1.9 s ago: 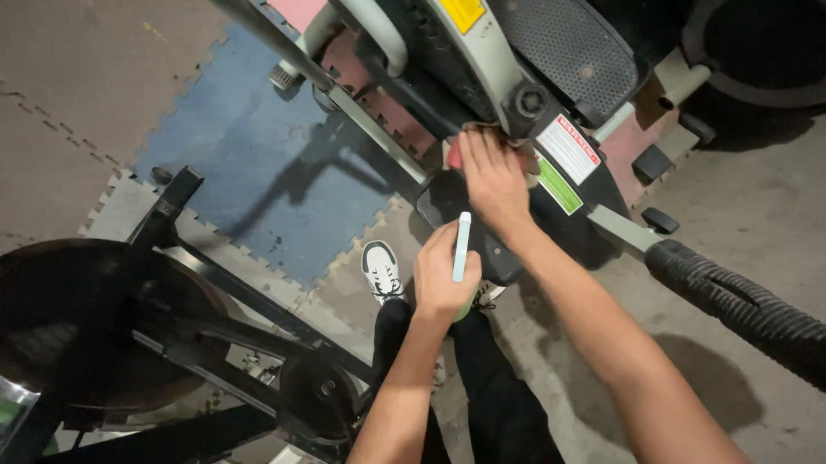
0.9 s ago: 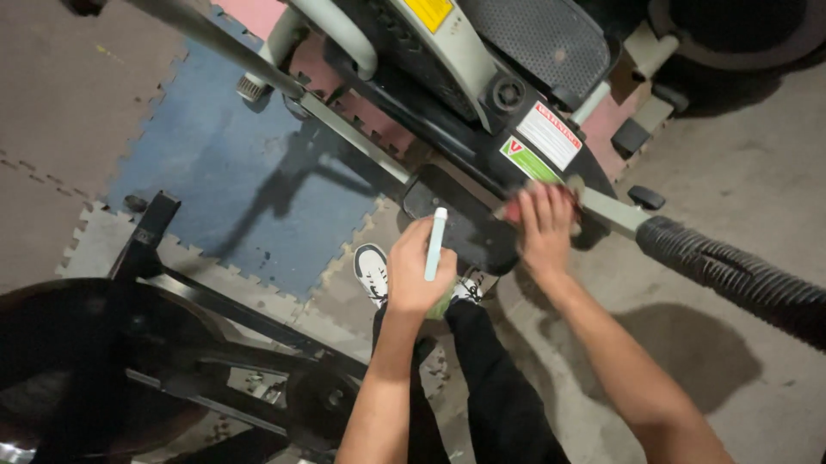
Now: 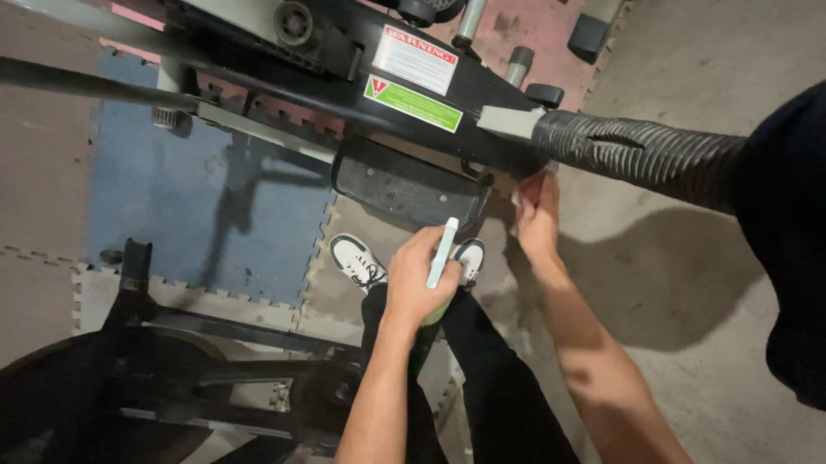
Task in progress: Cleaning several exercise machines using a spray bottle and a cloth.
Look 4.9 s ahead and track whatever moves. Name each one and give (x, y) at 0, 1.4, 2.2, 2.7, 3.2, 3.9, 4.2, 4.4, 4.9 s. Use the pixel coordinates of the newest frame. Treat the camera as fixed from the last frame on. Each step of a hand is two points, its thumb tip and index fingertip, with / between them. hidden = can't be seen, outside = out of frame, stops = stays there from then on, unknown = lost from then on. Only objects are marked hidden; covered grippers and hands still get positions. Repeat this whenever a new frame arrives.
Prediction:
green spray bottle: (440, 268) (412, 267) (345, 276) (348, 251) (321, 239) (311, 252) stops
red and beige cloth: (529, 196) (457, 172) (429, 160) (278, 109) (372, 137) (347, 100) (287, 80) (319, 106) (287, 103)
left hand: (450, 259)/(450, 227) (420, 253)/(410, 228) (347, 266)/(336, 244) (348, 246)/(339, 227) (320, 228)/(306, 211) (310, 242)/(303, 227) (310, 244)/(305, 231) (304, 247)/(300, 233) (309, 242)/(299, 225)
right hand: (527, 191)/(533, 175) (467, 194)/(461, 161) (423, 183)/(397, 160) (297, 131)/(270, 115) (368, 159)/(344, 134) (358, 131)/(341, 111) (306, 104)/(274, 86) (332, 122)/(309, 107) (305, 124)/(277, 105)

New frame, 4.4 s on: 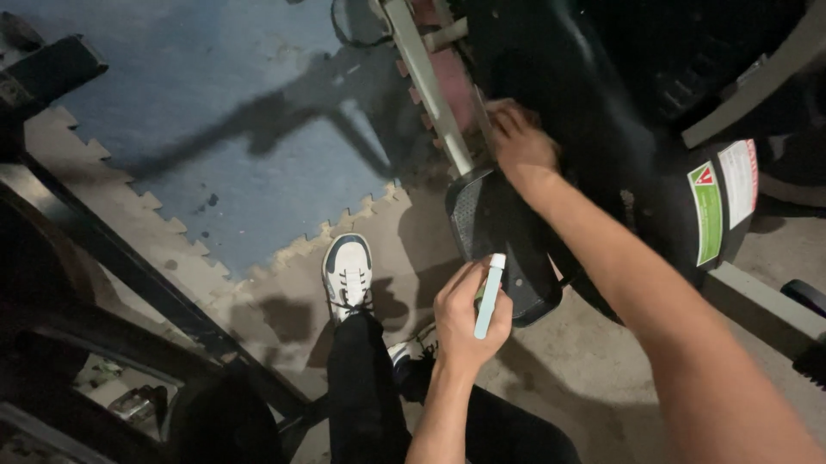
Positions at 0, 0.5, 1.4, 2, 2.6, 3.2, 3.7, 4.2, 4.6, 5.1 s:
green spray bottle: (488, 302) (495, 300) (527, 306) (517, 296) (512, 309) (490, 356) (492, 342) (504, 366) (484, 366) (481, 354)
red and beige cloth: (507, 121) (543, 104) (541, 172) (542, 182) (505, 120) (603, 276) (561, 294) (516, 263) (492, 202) (495, 204)
left hand: (496, 287)/(496, 264) (503, 285)/(503, 255) (536, 302)/(543, 271) (528, 291)/(539, 258) (517, 304)/(525, 268) (498, 347)/(505, 312) (497, 339)/(496, 326) (516, 356)/(507, 327) (494, 353)/(492, 326) (489, 344)/(487, 319)
right hand: (506, 146)/(494, 113) (532, 137)/(531, 96) (537, 197)/(533, 166) (542, 212)/(539, 189) (513, 151)/(495, 121) (600, 305)/(596, 271) (560, 315)/(577, 289) (511, 273)/(529, 252) (490, 229)/(500, 202) (487, 214)/(505, 200)

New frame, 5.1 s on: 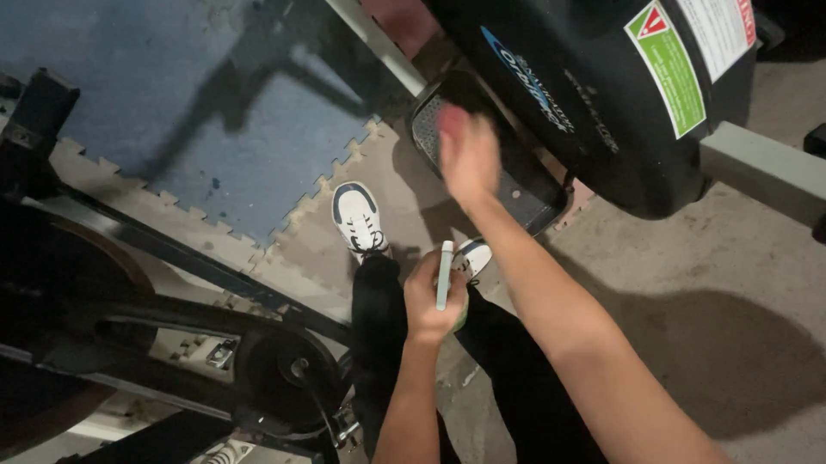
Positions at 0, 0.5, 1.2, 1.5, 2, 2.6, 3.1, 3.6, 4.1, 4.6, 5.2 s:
green spray bottle: (447, 284) (445, 279) (447, 279) (441, 282) (445, 282) (449, 279) (450, 281) (460, 288) (528, 316) (599, 303) (662, 296)
red and beige cloth: (453, 122) (484, 199) (463, 196) (421, 144) (445, 121) (484, 162) (484, 165) (506, 218) (539, 229) (696, 210) (662, 220)
left hand: (453, 274)/(450, 248) (451, 267)/(448, 242) (453, 267)/(448, 242) (449, 270)/(443, 246) (455, 271)/(448, 246) (460, 270)/(454, 243) (457, 270)/(452, 244) (470, 278)/(467, 252) (539, 310)/(538, 289) (613, 299)/(623, 271) (669, 292)/(691, 262)
right hand: (446, 136)/(464, 114) (475, 225)/(476, 197) (462, 215)/(464, 196) (426, 155)/(426, 130) (466, 139)/(453, 105) (485, 178)/(493, 149) (501, 191)/(491, 158) (509, 249)/(515, 209) (532, 239)/(541, 215) (717, 208)/(751, 199) (682, 215)/(669, 205)

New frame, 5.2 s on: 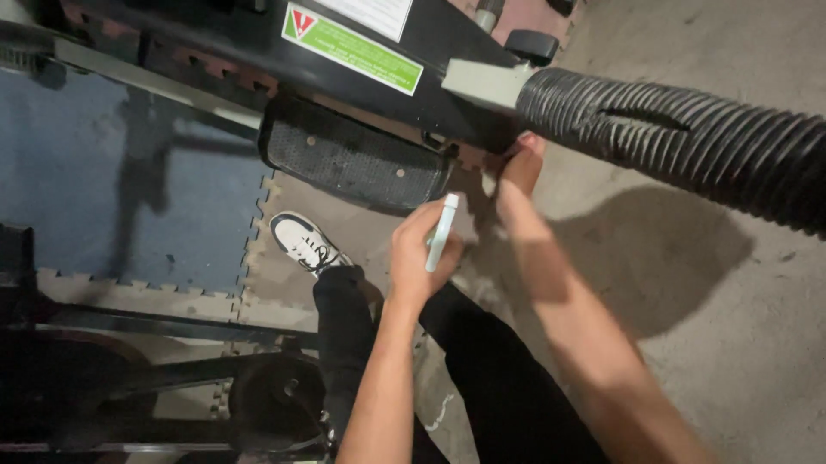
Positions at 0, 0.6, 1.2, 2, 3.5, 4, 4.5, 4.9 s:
green spray bottle: (440, 238) (411, 252) (275, 272) (75, 292) outside outside outside outside
red and beige cloth: (519, 148) (523, 131) (384, 161) (49, 2) outside outside hidden outside
left hand: (449, 232)/(452, 200) (418, 243)/(421, 210) (291, 253)/(276, 226) (91, 270)/(68, 232) outside outside outside outside
right hand: (532, 137)/(521, 132) (530, 94)/(534, 87) (394, 161)/(405, 131) (122, 71)/(86, 50) unknown

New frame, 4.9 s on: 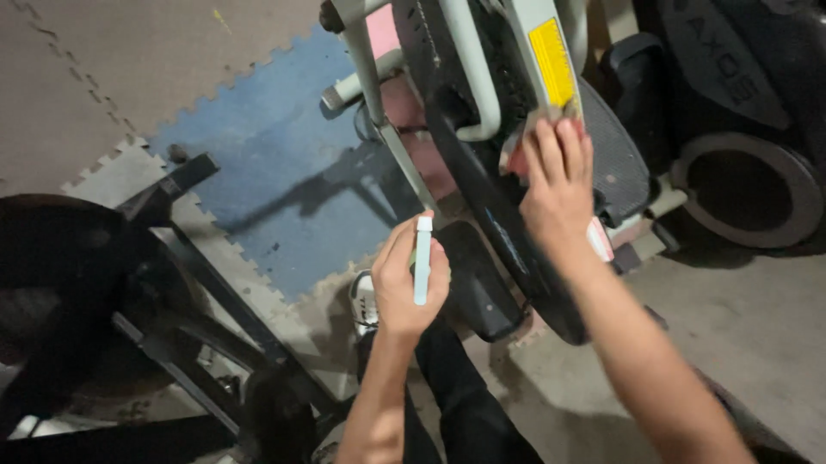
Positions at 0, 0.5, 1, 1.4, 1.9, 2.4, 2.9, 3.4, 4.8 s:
green spray bottle: (422, 264) (434, 268) (422, 264) (422, 283) (416, 292) (418, 284) (417, 278) (405, 269) (390, 239)
red and beige cloth: (529, 144) (502, 26) (540, 131) (512, 32) (526, 196) (514, 166) (477, 165) (438, 93) (443, 155)
left hand: (431, 241)/(424, 213) (440, 250)/(434, 218) (430, 247)/(422, 214) (429, 265)/(423, 234) (423, 274)/(417, 244) (425, 270)/(418, 239) (423, 266)/(417, 237) (411, 258)/(404, 230) (393, 231)/(386, 203)
right hand: (529, 171)/(524, 136) outside (537, 152)/(571, 105) (510, 86)/(498, 44) (517, 226)/(501, 197) (498, 193)/(497, 165) (472, 209)/(451, 182) (422, 117)/(417, 98) (449, 187)/(441, 162)

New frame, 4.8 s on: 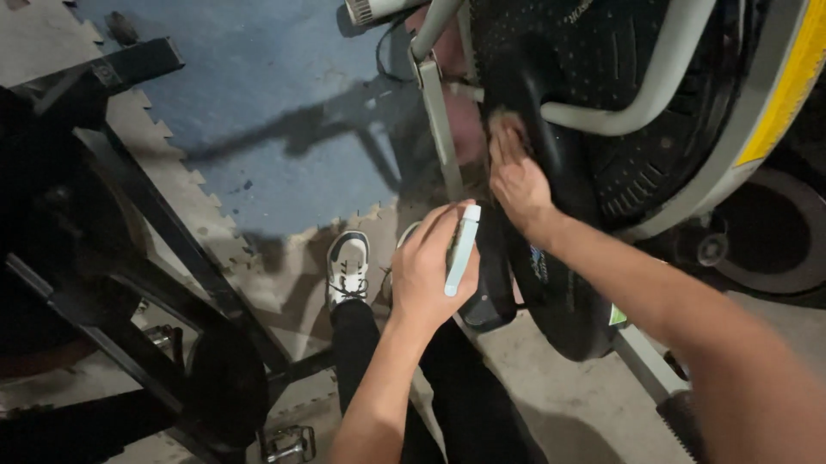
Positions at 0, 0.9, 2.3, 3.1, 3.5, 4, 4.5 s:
green spray bottle: (461, 253) (486, 285) (416, 225) (421, 223) (419, 244) (419, 193) (413, 218)
red and beige cloth: (506, 131) (547, 171) (430, 99) (431, 106) (455, 180) (483, 83) outside
left hand: (466, 241)/(468, 202) (492, 269)/(499, 237) (424, 213)/(415, 199) (428, 206)/(420, 185) (426, 227)/(417, 208) (427, 183)/(428, 163) (417, 202)/(418, 164)
right hand: (502, 174)/(500, 139) (542, 193)/(551, 162) (434, 116)/(447, 69) (426, 116)/(452, 80) (458, 194)/(474, 180) (484, 82)/(506, 59) outside

